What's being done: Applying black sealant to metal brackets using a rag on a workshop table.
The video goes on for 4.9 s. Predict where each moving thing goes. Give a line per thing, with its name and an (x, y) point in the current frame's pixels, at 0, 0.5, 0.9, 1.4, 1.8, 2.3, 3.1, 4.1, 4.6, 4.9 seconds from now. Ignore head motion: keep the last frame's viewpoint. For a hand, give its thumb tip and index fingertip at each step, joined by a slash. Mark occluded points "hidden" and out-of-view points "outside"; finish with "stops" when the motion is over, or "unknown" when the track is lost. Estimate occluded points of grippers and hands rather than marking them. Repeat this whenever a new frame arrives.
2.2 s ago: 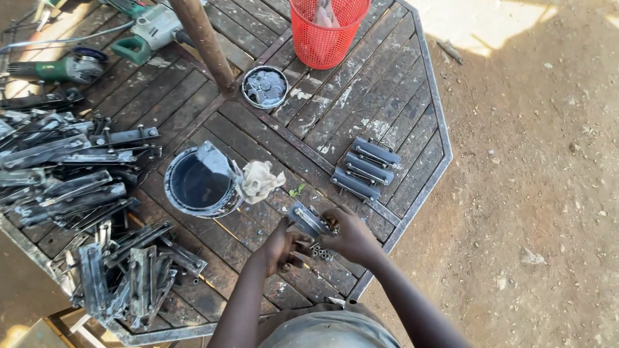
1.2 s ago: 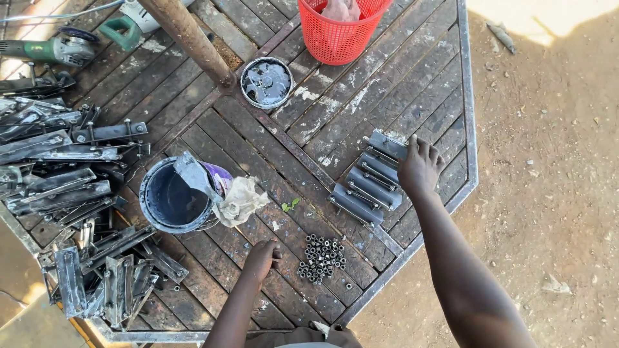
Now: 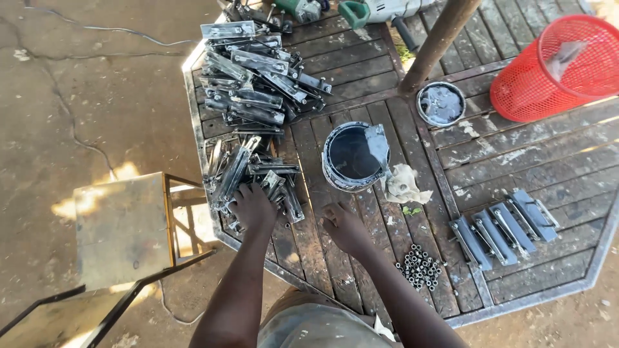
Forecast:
metal angle bracket with holes: hidden (295, 191) (313, 199) (320, 204) (321, 211) (330, 203) (325, 210) (352, 203) (337, 187) (335, 183)
unpainted metal bracket: (292, 202) (294, 184) (311, 192) (312, 203) (316, 203) (321, 192) (309, 207) (288, 198) stops
left hand: (268, 198)/(255, 190) (296, 180)/(295, 185) (302, 180)/(306, 181) (306, 185)/(309, 186) (303, 186)/(316, 184) (319, 199)/(318, 202) (307, 203)/(305, 207) (331, 227)/(325, 235) (307, 209)/(314, 211) (319, 207)/(313, 212)
right hand: (325, 220)/(323, 210) (294, 204)/(303, 189) (308, 206)/(310, 196) (328, 199)/(329, 201) (339, 201)/(337, 211) (320, 214)/(329, 215) (322, 231)/(321, 221) (341, 209)/(325, 208) (336, 198)/(338, 198) (330, 195)/(332, 197)

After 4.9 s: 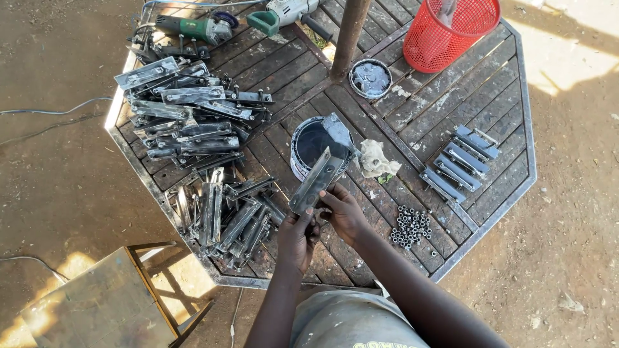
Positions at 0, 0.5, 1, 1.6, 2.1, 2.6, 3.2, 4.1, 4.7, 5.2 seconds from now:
metal angle bracket with holes: (318, 180) (303, 176) (286, 178) (273, 171) (271, 173) (277, 177) (292, 163) (308, 151) (308, 149) (316, 155)
paintbrush with rag-wrapped handle: (363, 151) (363, 151) (369, 125) (312, 137) (325, 123) (331, 138) (381, 125) (377, 116) (380, 118) (385, 116)
left hand: (312, 207)/(309, 215) (296, 199)/(297, 208) (281, 198)/(284, 206) (262, 189)/(271, 196) (261, 188)/(270, 197) (263, 195)/(272, 203) (277, 183)/(286, 190) (283, 166)/(293, 172) (282, 165)/(292, 173) (288, 158)/(296, 172)
right hand: (318, 193)/(321, 193) (349, 172)/(346, 183) (362, 136)/(373, 132) (322, 147)/(326, 137) (335, 133)/(337, 130) (336, 153)/(341, 147) (391, 118)/(385, 128) (378, 112)/(379, 118) (382, 114)/(382, 120) (373, 132)/(377, 125)

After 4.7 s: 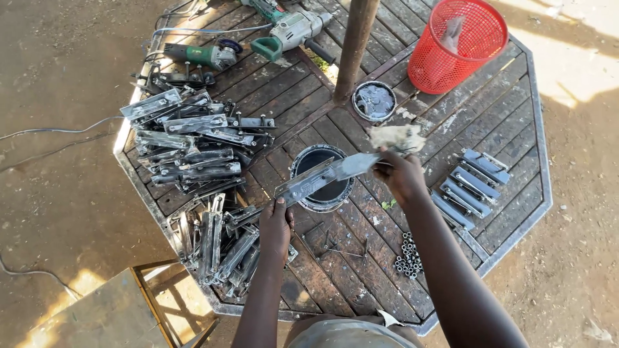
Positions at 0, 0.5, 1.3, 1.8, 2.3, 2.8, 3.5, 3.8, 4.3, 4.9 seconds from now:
metal angle bracket with holes: (306, 183) (314, 187) (322, 190) (315, 176) (308, 173) (309, 178) (331, 183) (327, 186) (325, 184) (356, 197)
paintbrush with rag-wrapped handle: (379, 151) (382, 154) (348, 156) (369, 160) (384, 144) (368, 155) (420, 142) (415, 148) (399, 151) (397, 153)
left hand: (279, 199)/(289, 207) (286, 190)/(294, 203) (305, 190)/(314, 203) (291, 187)/(307, 195) (286, 190)/(298, 196) (288, 196)/(300, 201) (309, 207)/(320, 212) (303, 205)/(311, 209) (299, 203)/(300, 199) (322, 211)/(329, 217)
right hand: (380, 148)/(381, 153) (370, 170)/(375, 161) (335, 174)/(337, 151) (360, 170)/(364, 161) (371, 149)/(377, 143) (358, 165)/(369, 148) (409, 152)/(413, 139) (411, 155)/(411, 146) (391, 151)/(389, 154) (400, 154)/(395, 157)

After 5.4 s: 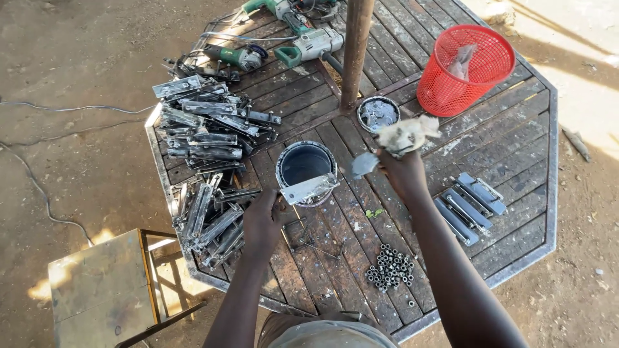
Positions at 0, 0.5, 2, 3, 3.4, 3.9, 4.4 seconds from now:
metal angle bracket with holes: (309, 189) (307, 180) (309, 190) (313, 186) (312, 189) (302, 202) (296, 206)
paintbrush with rag-wrapped handle: (393, 145) (362, 141) (338, 168) (398, 150) (358, 161) (370, 187) (359, 185)
left hand: (273, 200)/(280, 204) (275, 192)/(284, 195) (286, 192)/(289, 195) (280, 193)/(287, 193) (281, 199)/(286, 206) (274, 217)/(282, 209) (277, 218)/(270, 214)
right hand: (379, 151)/(391, 143) (356, 150)/(361, 145) (327, 188)/(326, 163) (382, 151)/(382, 159) (357, 164)/(356, 161) (368, 189)/(368, 192) (356, 187)/(359, 188)

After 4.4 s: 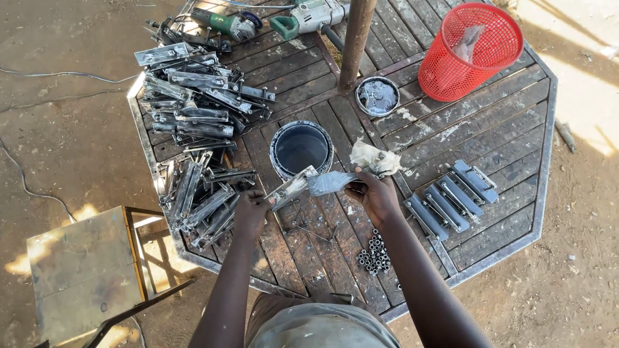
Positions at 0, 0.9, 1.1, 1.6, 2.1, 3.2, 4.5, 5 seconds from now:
metal angle bracket with holes: (291, 189) (291, 179) (290, 172) (290, 170) (292, 170) (295, 163) (289, 171) (289, 182)
paintbrush with rag-wrapped handle: (358, 169) (325, 151) (320, 149) (353, 129) (317, 154) (322, 153) (399, 136) (365, 168)
left hand: (271, 200)/(263, 195) (277, 186)/(276, 185) (281, 180)/(279, 175) (270, 183)/(267, 176) (273, 178)/(277, 179) (269, 175)/(271, 171) (258, 185)/(258, 178) (275, 214)/(277, 208)
right hand: (355, 171)/(358, 172) (318, 165)/(333, 148) (311, 164)/(319, 143) (346, 132)/(351, 126) (302, 170)/(310, 156) (316, 156)/(320, 145) (381, 144)/(390, 134) (359, 165)/(361, 166)

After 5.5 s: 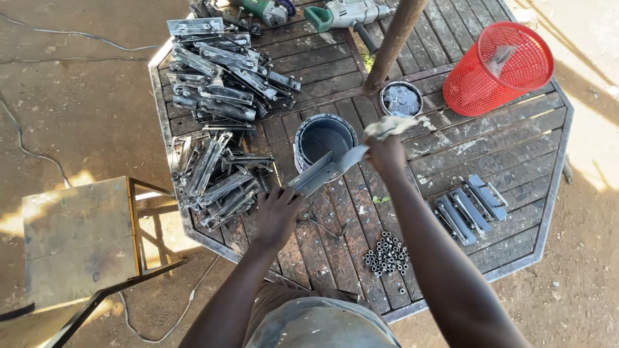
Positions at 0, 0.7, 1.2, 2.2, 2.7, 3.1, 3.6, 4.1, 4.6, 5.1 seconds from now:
metal angle bracket with holes: (313, 175) (306, 173) (316, 171) (295, 160) (275, 208) (269, 207) (261, 199) (259, 193) (299, 199) (310, 199)
paintbrush with rag-wrapped handle: (375, 140) (370, 148) (373, 126) (426, 155) (382, 208) (387, 214) (395, 218) stops
metal U-bolt: (306, 210) (306, 210) (306, 210) (306, 210) (306, 210) (306, 210) (306, 210) (301, 215) (333, 204) (332, 206)
left hand: (301, 199)/(301, 199) (287, 198)/(293, 198) (282, 184)/(293, 178) (268, 179)/(273, 180) (258, 232)/(257, 235) (257, 235)/(257, 236) (251, 231)/(255, 231) (245, 223)/(254, 221) (281, 228)/(287, 226) (289, 229)/(296, 227)
right hand: (367, 140)/(370, 149) (360, 152)/(365, 144) (367, 140)/(371, 122) (419, 159)/(424, 154) (385, 212)/(381, 214) (388, 223)/(390, 224) (296, 221)/(303, 224) (300, 219)/(302, 226) (335, 205)/(332, 210) (336, 211)/(333, 218)

